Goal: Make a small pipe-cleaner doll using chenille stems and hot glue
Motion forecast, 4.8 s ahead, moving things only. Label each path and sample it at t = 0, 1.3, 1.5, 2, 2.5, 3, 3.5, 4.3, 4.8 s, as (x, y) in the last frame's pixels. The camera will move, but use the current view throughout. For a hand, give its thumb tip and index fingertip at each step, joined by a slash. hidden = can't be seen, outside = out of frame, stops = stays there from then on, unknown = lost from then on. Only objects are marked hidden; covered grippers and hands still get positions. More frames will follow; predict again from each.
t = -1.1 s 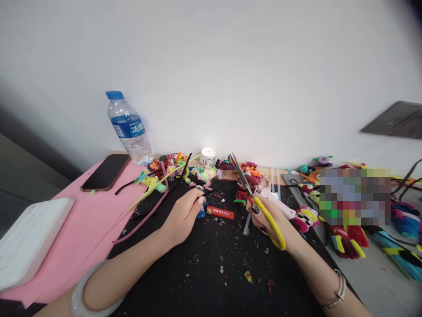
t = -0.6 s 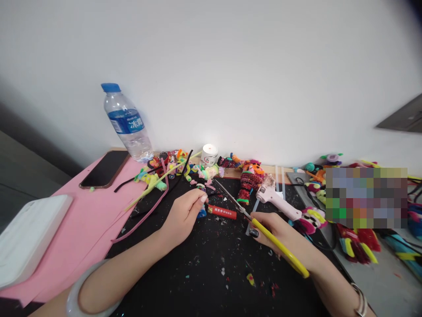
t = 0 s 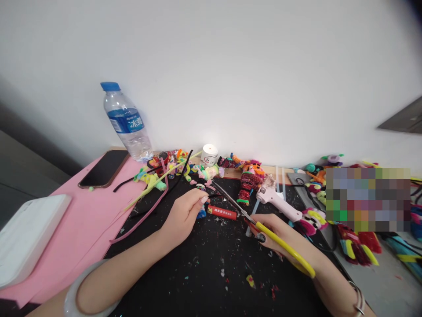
scissors with yellow and red handles: (251, 219) (250, 220) (249, 220) (249, 221) (256, 211) (245, 221) (242, 222) stops
left hand: (204, 198)/(208, 204) (205, 199)/(208, 207) (205, 198)/(208, 206) (205, 198)/(207, 206) (204, 198)/(208, 205) (206, 201)/(209, 205) (208, 204)/(211, 212) (209, 204)/(210, 212) (213, 205)/(211, 214)
right hand: (252, 239)/(253, 239) (249, 236)/(251, 241) (248, 235)/(251, 242) (247, 235)/(262, 246) (264, 226)/(254, 232) (242, 234)/(249, 243) (240, 234)/(250, 247) (237, 232)/(245, 247) (236, 230)/(254, 253)

